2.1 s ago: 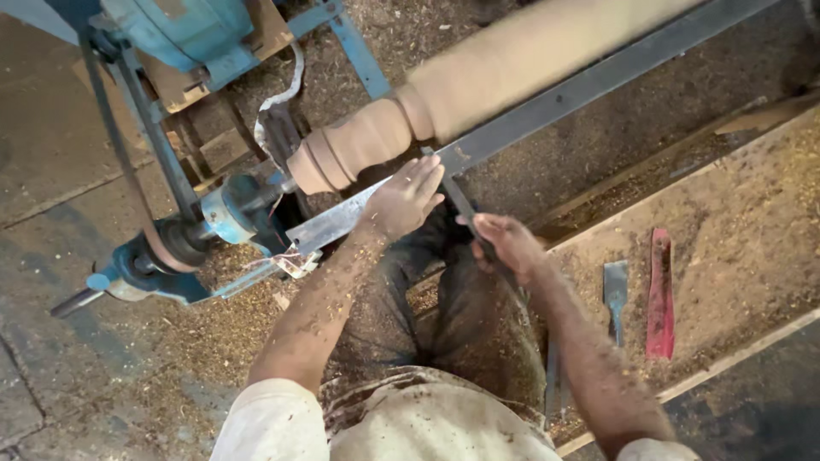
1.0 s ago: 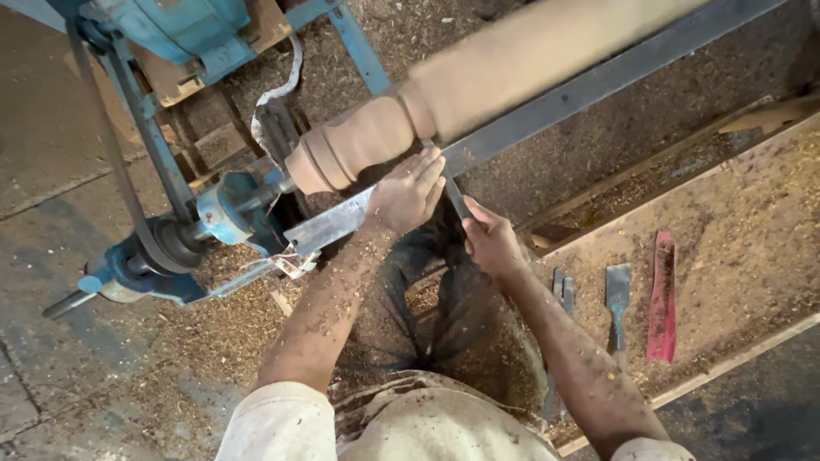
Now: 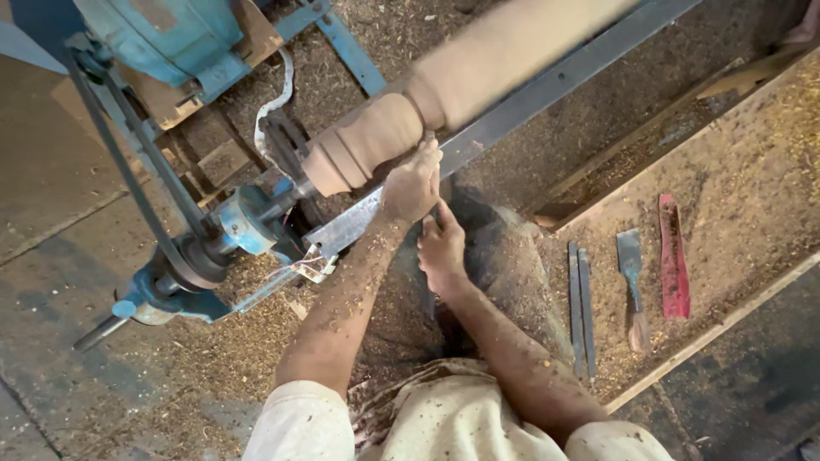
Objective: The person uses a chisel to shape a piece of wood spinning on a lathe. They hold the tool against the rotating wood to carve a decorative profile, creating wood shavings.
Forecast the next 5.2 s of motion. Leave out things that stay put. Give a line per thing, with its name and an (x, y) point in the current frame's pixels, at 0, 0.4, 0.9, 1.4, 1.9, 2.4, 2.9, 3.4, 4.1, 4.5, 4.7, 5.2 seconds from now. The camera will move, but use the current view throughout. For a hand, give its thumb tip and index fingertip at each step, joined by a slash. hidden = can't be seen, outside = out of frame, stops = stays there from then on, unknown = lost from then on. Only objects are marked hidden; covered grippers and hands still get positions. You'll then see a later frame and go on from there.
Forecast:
dark steel chisel with pointed tang: (432, 224) (421, 218) (414, 218) (451, 217) (480, 204) (496, 192) (498, 200) (504, 186) (510, 163) (498, 184) (494, 190) (477, 207)
left hand: (435, 165)/(437, 152) (428, 177)/(436, 161) (432, 180)/(434, 167) (448, 174)/(448, 154) (463, 179)/(461, 147) (466, 188)/(470, 147) (468, 195)/(468, 152) (463, 191)/(465, 147) (464, 190)/(468, 143) (474, 188)/(462, 148) (474, 186)/(461, 150) (469, 174)/(456, 156)
right hand: (427, 221)/(428, 200) (407, 212)/(409, 211) (395, 210)/(404, 199) (447, 212)/(445, 219) (477, 203)/(471, 208) (495, 195)/(498, 205) (499, 201)/(487, 213) (492, 183)/(478, 170) (503, 164)/(494, 160) (493, 184)/(484, 169) (490, 193)/(484, 178) (469, 213)/(473, 193)

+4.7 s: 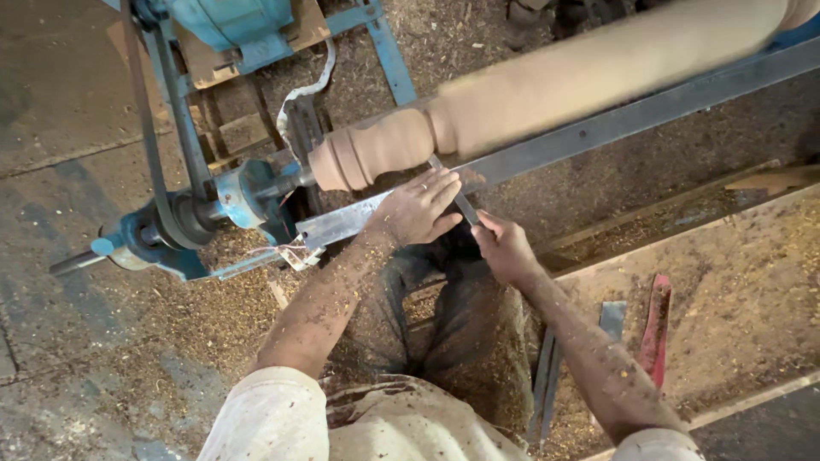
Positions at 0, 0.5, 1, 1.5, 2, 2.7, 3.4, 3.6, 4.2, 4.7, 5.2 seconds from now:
dark steel chisel with pointed tang: (479, 228) (456, 242) (454, 241) (473, 231) (492, 216) (477, 230) (456, 256) (569, 300) (657, 354) (671, 342) (671, 342)
long flat steel chisel: (550, 387) (550, 387) (550, 387) (550, 387) (550, 387) (550, 387) (550, 387) (550, 387) (550, 387) (586, 378) (567, 367)
left hand: (457, 220)/(454, 181) (455, 207)/(447, 185) (453, 207)/(448, 187) (452, 211)/(453, 183) (451, 218)/(456, 175) (457, 215)/(452, 182) (437, 213)/(434, 194) (393, 223)/(390, 208) (335, 267)/(337, 254) (361, 269)/(358, 258) (381, 256)/(380, 234)
right hand: (476, 230)/(474, 213) (449, 245)/(460, 225) (448, 239)/(459, 219) (471, 237)/(471, 219) (482, 218)/(483, 199) (472, 232)/(478, 211) (446, 255)/(445, 247) (553, 296)/(562, 280) (636, 355)/(639, 341) (536, 355)/(545, 356) (552, 333)/(555, 325)

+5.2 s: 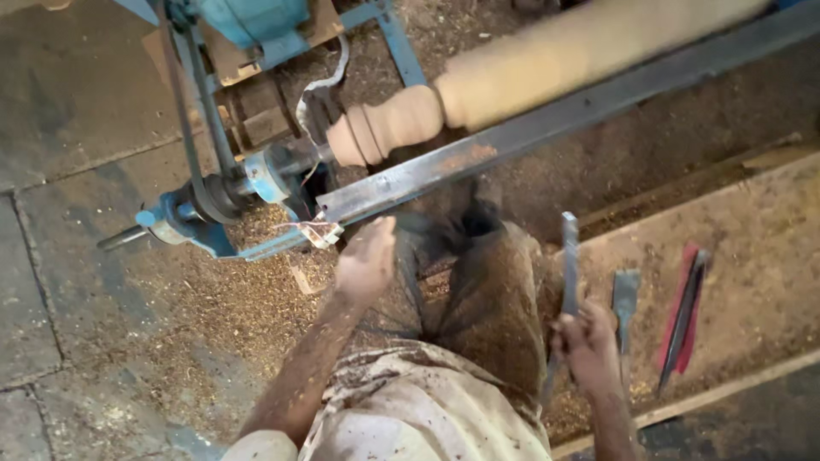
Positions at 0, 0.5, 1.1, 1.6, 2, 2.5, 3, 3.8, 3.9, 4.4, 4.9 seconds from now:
long flat steel chisel: (568, 307) (451, 203) (452, 206) (441, 220) (431, 224) (430, 222) (430, 216) (436, 213) (428, 218) (421, 222) (414, 224)
left hand: (396, 242)/(395, 222) (436, 193)/(454, 170) (438, 189)/(443, 166) (434, 190)/(446, 164) (436, 189)/(449, 162) (431, 190)/(441, 165) (432, 188)/(439, 162) (425, 187)/(427, 164) (419, 189)/(424, 166) stops
right hand: (566, 318)/(569, 310) (464, 235)/(461, 217) (476, 229)/(471, 201) (458, 235)/(456, 212) (448, 235)/(450, 212) (453, 236)/(453, 210) (460, 233)/(455, 205) (463, 224)/(458, 201) (458, 228)/(454, 204) (446, 234)/(445, 211) (432, 235)/(433, 212)

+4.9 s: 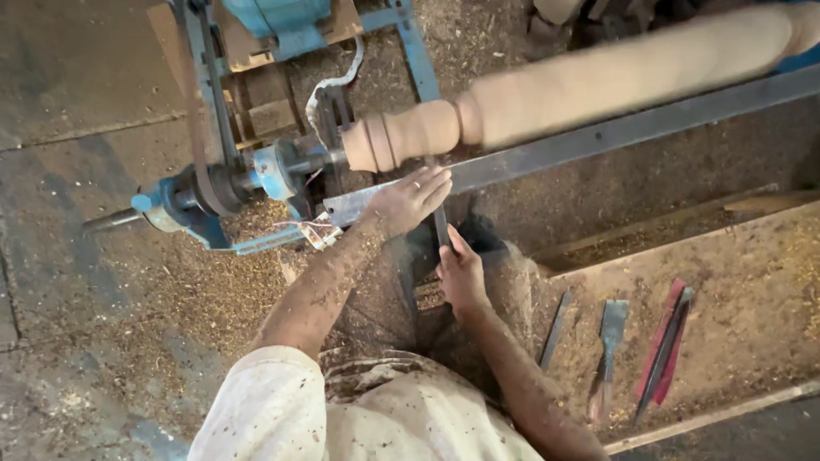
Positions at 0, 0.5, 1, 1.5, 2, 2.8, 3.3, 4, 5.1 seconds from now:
long flat steel chisel: (445, 241) (448, 240) (459, 231) (442, 240) (451, 237) (455, 232) (442, 238) (452, 233) (456, 237)
left hand: (428, 205)/(446, 182) (430, 205)/(446, 180) (425, 199)/(436, 173) (428, 203)/(443, 179) (429, 202)/(445, 178) (427, 197)/(434, 174) (427, 202)/(440, 178) (419, 202)/(430, 178) (447, 203)/(459, 181)
right hand: (440, 249)/(441, 226) (445, 245)/(443, 222) (459, 240)/(455, 217) (439, 250)/(439, 227) (449, 246)/(447, 223) (457, 240)/(452, 217) (438, 247)/(439, 226) (454, 240)/(450, 217) (454, 248)/(456, 227)

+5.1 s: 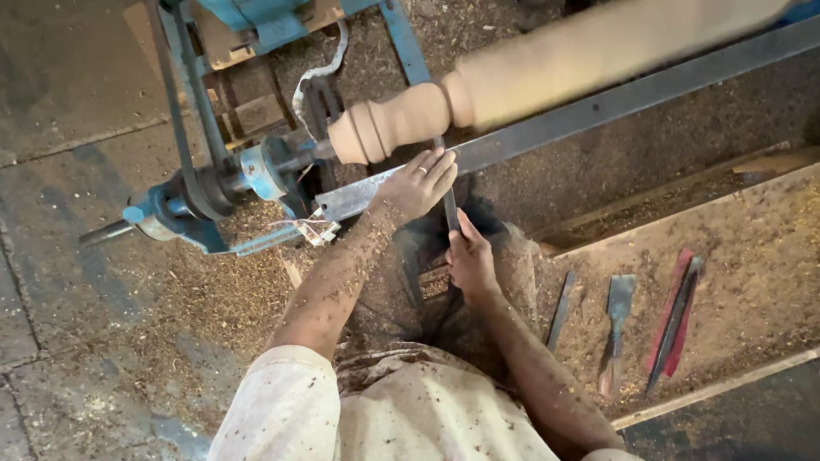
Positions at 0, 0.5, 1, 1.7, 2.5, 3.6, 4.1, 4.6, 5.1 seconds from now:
left hand: (442, 189)/(452, 165) (436, 186)/(445, 163) (435, 187)/(453, 162) (427, 189)/(439, 162) (425, 190)/(433, 166) (420, 189)/(426, 165) stops
right hand: (452, 235)/(453, 213) (468, 231)/(461, 206) (445, 237)/(447, 213) (454, 230)/(449, 207) (460, 224)/(450, 200) (458, 227)/(452, 207) (454, 231)/(449, 209) stops

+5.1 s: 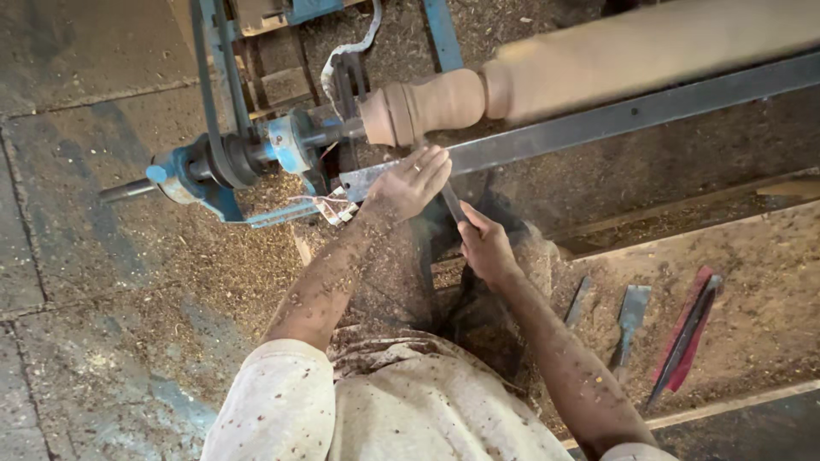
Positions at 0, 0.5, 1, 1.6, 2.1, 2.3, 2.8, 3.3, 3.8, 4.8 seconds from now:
long flat steel chisel: (460, 218) (457, 214) (457, 215) (453, 218) (447, 219) (440, 221) (455, 220) (468, 213) (481, 202) (466, 210)
left hand: (431, 183)/(446, 160) (429, 188)/(446, 160) (430, 185)/(448, 158) (429, 186)/(444, 160) (428, 185)/(446, 158) (429, 186)/(447, 159) (439, 189)/(456, 164) (441, 184)/(453, 159) (451, 181)/(455, 153) (442, 182)/(453, 158)
right hand: (460, 224)/(455, 203) (459, 224)/(455, 204) (457, 225)/(452, 204) (454, 221)/(448, 203) (445, 223)/(441, 202) (440, 230)/(437, 208) (454, 227)/(452, 206) (469, 218)/(463, 199) (485, 206)/(473, 191) (468, 218)/(462, 199)

